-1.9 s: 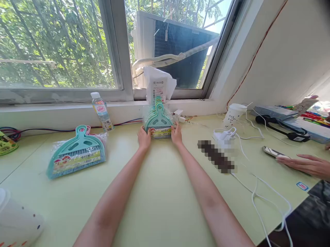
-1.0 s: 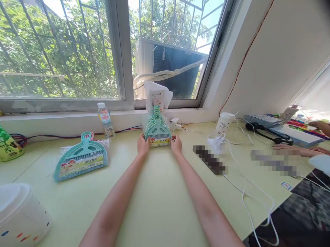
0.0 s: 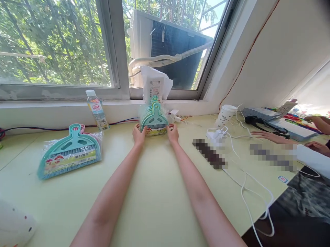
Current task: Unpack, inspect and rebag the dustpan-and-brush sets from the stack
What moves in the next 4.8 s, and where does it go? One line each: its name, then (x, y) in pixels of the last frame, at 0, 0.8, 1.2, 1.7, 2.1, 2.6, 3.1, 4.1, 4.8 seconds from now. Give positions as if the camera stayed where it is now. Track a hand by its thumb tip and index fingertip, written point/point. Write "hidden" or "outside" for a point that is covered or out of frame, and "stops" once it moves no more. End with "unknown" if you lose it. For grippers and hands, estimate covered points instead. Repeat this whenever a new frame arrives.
teal dustpan: (71, 152) (71, 152) (71, 152) (90, 156) (139, 162) (142, 158) (130, 157) (138, 155) (156, 141)
teal hand brush: (72, 148) (72, 148) (72, 148) (88, 152) (139, 159) (141, 153) (128, 152) (135, 151) (154, 139)
colorful label card of teal set: (70, 160) (70, 160) (70, 160) (96, 161) (119, 163) (145, 166) (132, 170) (143, 164) (161, 151)
clear plastic bag of teal set: (72, 151) (72, 151) (72, 151) (90, 155) (139, 162) (142, 158) (128, 161) (133, 160) (52, 166)
left hand: (146, 127)/(140, 124) (129, 136)/(128, 131) (120, 162)/(117, 151) (110, 171)/(115, 164) (146, 187)/(153, 175) (119, 161)/(112, 152) (118, 164)/(120, 156) (118, 161)/(124, 160) (93, 161)/(99, 155)
right hand: (168, 126)/(169, 126) (175, 130)/(177, 128) (167, 146)/(167, 140) (160, 159)/(155, 154) (155, 156)/(155, 152) (159, 153)/(158, 145) (143, 163)/(141, 155) (148, 157)/(153, 150) (166, 149)/(170, 145)

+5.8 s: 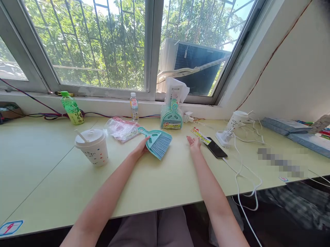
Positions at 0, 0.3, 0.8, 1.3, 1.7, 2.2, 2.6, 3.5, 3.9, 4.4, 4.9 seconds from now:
teal dustpan: (158, 142) (160, 149) (162, 154) (161, 153) (146, 137) (155, 149) (157, 149) (170, 157) (171, 158) (169, 154) (162, 141)
teal hand brush: (157, 141) (159, 147) (163, 151) (162, 149) (188, 135) (182, 148) (184, 151) (170, 157) (171, 157) (167, 154) (161, 140)
colorful label card of teal set: (202, 137) (205, 140) (205, 140) (205, 140) (205, 140) (205, 140) (205, 140) (205, 140) (205, 140) (205, 140) (209, 143)
left hand: (150, 136)/(155, 138) (155, 138)/(159, 142) (158, 138)/(159, 141) (156, 139)/(157, 138) (138, 133)/(139, 132) (143, 137)/(142, 144) (146, 140)/(142, 148) (153, 147)/(160, 142) (156, 150)/(161, 151) (154, 142)/(156, 136) (158, 140)/(159, 138)
right hand: (197, 134)/(191, 133) (164, 138)/(164, 142) (160, 142)/(162, 144) (159, 142)/(162, 144) (187, 128)/(181, 132) (182, 140)/(183, 142) (181, 145)/(183, 145) (165, 150)/(167, 150) (164, 151)/(165, 149) (164, 146)/(167, 145) (194, 137)/(196, 133)

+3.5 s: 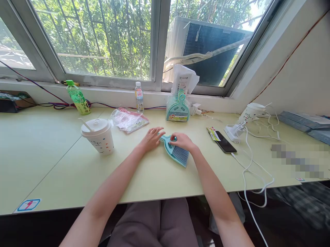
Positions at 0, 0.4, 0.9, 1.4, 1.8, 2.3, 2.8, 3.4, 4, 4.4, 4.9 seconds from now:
teal dustpan: (175, 150) (176, 150) (174, 146) (168, 133) (165, 132) (165, 132) (164, 129) (167, 129) (176, 133) (167, 136) (173, 134)
teal hand brush: (175, 150) (176, 150) (172, 146) (166, 132) (163, 131) (163, 128) (161, 125) (165, 127) (173, 131) (164, 135) (170, 133)
colorful label card of teal set: (213, 134) (213, 134) (213, 134) (217, 136) (183, 130) (165, 136) (167, 133) (171, 131) (182, 132) (174, 135) (179, 134)
clear plastic bag of teal set: (126, 120) (126, 120) (126, 120) (126, 120) (126, 120) (126, 120) (126, 120) (129, 120) (137, 129) (143, 132) (141, 132)
left hand: (158, 139)/(165, 134) (161, 141)/(166, 143) (159, 134)/(161, 128) (163, 132)/(164, 130) (158, 129)/(160, 128) (161, 130)/(163, 131) (161, 133)/(159, 129) (136, 127)/(136, 121) (143, 133)/(148, 131) (151, 131)/(152, 128) (147, 133)/(149, 130)
right hand: (170, 142)/(172, 142) (169, 143)/(170, 142) (170, 138)/(172, 138) (201, 130)/(203, 126) (190, 132)/(184, 130) (174, 133)/(171, 134) (172, 128)/(171, 127) (172, 132)/(173, 131) (183, 134)/(183, 132) (176, 137)/(175, 135) (180, 135)/(180, 133)

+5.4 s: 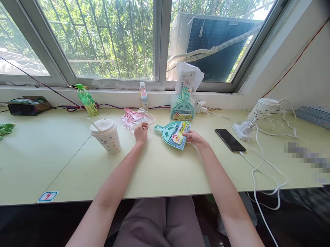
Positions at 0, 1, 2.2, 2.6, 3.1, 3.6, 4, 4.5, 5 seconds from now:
teal dustpan: (174, 134) (168, 125) (173, 123) (171, 125) (171, 127) (172, 125) (169, 128) (164, 133) (162, 134)
teal hand brush: (171, 132) (165, 122) (170, 119) (168, 121) (168, 123) (169, 123) (166, 124) (159, 130) (156, 130)
colorful label card of teal set: (180, 132) (171, 129) (175, 127) (173, 129) (174, 131) (175, 129) (173, 130) (169, 130) (168, 132)
clear plastic bag of teal set: (145, 132) (160, 115) (165, 115) (165, 118) (165, 121) (165, 121) (162, 123) (155, 129) (154, 131)
left hand: (147, 127)/(149, 125) (156, 122)/(155, 120) (163, 124)/(158, 122) (165, 131)/(164, 133) (166, 133)/(168, 134) (166, 133)/(172, 128) (167, 135)/(171, 126) (165, 133)/(168, 125) (166, 132)/(169, 125)
right hand: (182, 134)/(181, 132) (172, 130)/(173, 128) (174, 129)/(176, 128) (171, 131)/(174, 130) (173, 132)/(174, 130) (173, 132)/(174, 131) (170, 134)/(171, 131) (166, 136)/(168, 133) (166, 137)/(167, 134)

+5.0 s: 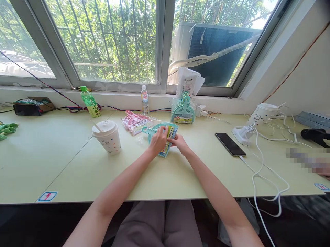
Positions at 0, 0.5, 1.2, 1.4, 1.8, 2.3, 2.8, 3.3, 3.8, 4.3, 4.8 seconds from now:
teal dustpan: (162, 137) (166, 133) (176, 124) (173, 125) (175, 124) (172, 126) (172, 125) (165, 126) (167, 130) (170, 132) (184, 121)
teal hand brush: (157, 133) (162, 130) (174, 122) (171, 122) (174, 121) (170, 123) (170, 123) (163, 123) (167, 127) (169, 129) (185, 119)
colorful label card of teal set: (169, 134) (173, 132) (178, 129) (177, 130) (178, 130) (175, 132) (175, 132) (167, 131) (169, 134) (170, 138) (183, 131)
clear plastic bag of teal set: (155, 133) (160, 128) (174, 121) (173, 123) (175, 123) (172, 126) (172, 126) (165, 127) (167, 130) (170, 132) (184, 119)
left hand: (166, 135)/(170, 128) (168, 136)/(170, 128) (163, 127)/(159, 123) (170, 131)/(169, 129) (169, 131)/(168, 130) (166, 131)/(164, 128) (169, 133)/(165, 130) (160, 131)/(158, 127) (162, 134)/(162, 133) (164, 132)/(165, 134) (174, 132)/(173, 131)
right hand: (167, 140)/(168, 137) (169, 136)/(171, 134) (179, 131)/(181, 129) (177, 131)/(179, 130) (179, 131)/(180, 129) (175, 133)/(176, 129) (175, 133)/(176, 131) (187, 133)/(186, 129) (182, 131)/(180, 128) (181, 134)/(182, 126) (194, 130)/(196, 126)

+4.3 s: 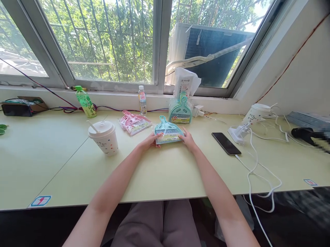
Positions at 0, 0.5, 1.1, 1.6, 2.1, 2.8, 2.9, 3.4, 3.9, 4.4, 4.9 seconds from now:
teal dustpan: (168, 132) (182, 120) (179, 111) stops
teal hand brush: (167, 129) (182, 118) (180, 110) stops
colorful label card of teal set: (168, 138) (181, 131) (179, 119) (181, 121) stops
clear plastic bag of teal set: (168, 132) (182, 119) (179, 110) stops
pink dustpan-and-brush set: (135, 122) (135, 122) (135, 122) (135, 122) (151, 135) (164, 132) (162, 132) (161, 128) (164, 132) (165, 140) (176, 130)
colorful label card of pink set: (138, 126) (138, 126) (138, 126) (138, 126) (156, 140) (166, 140) (163, 139) (163, 135) (167, 137) (171, 140) (180, 133)
clear plastic bag of pink set: (135, 123) (135, 123) (135, 123) (135, 123) (151, 136) (165, 134) (162, 134) (161, 131) (162, 130) (137, 129) (137, 134)
left hand: (162, 132)/(163, 134) (171, 131)/(171, 131) (173, 119)/(167, 112) (165, 121)/(160, 113) (157, 145)/(160, 145) (159, 131)/(157, 127) (156, 132)/(155, 128) (153, 129)/(154, 126) (148, 128)/(153, 127) (143, 123)/(146, 123) (131, 125)/(124, 123)
right hand: (178, 134)/(180, 126) (191, 130)/(193, 125) (188, 120)/(191, 113) (188, 121)/(195, 113) (173, 136)/(172, 137) (179, 130)/(179, 125) (173, 133)/(172, 130) (170, 135)/(169, 136) (170, 134)/(174, 131) (173, 137)/(173, 132) (184, 131)/(184, 126)

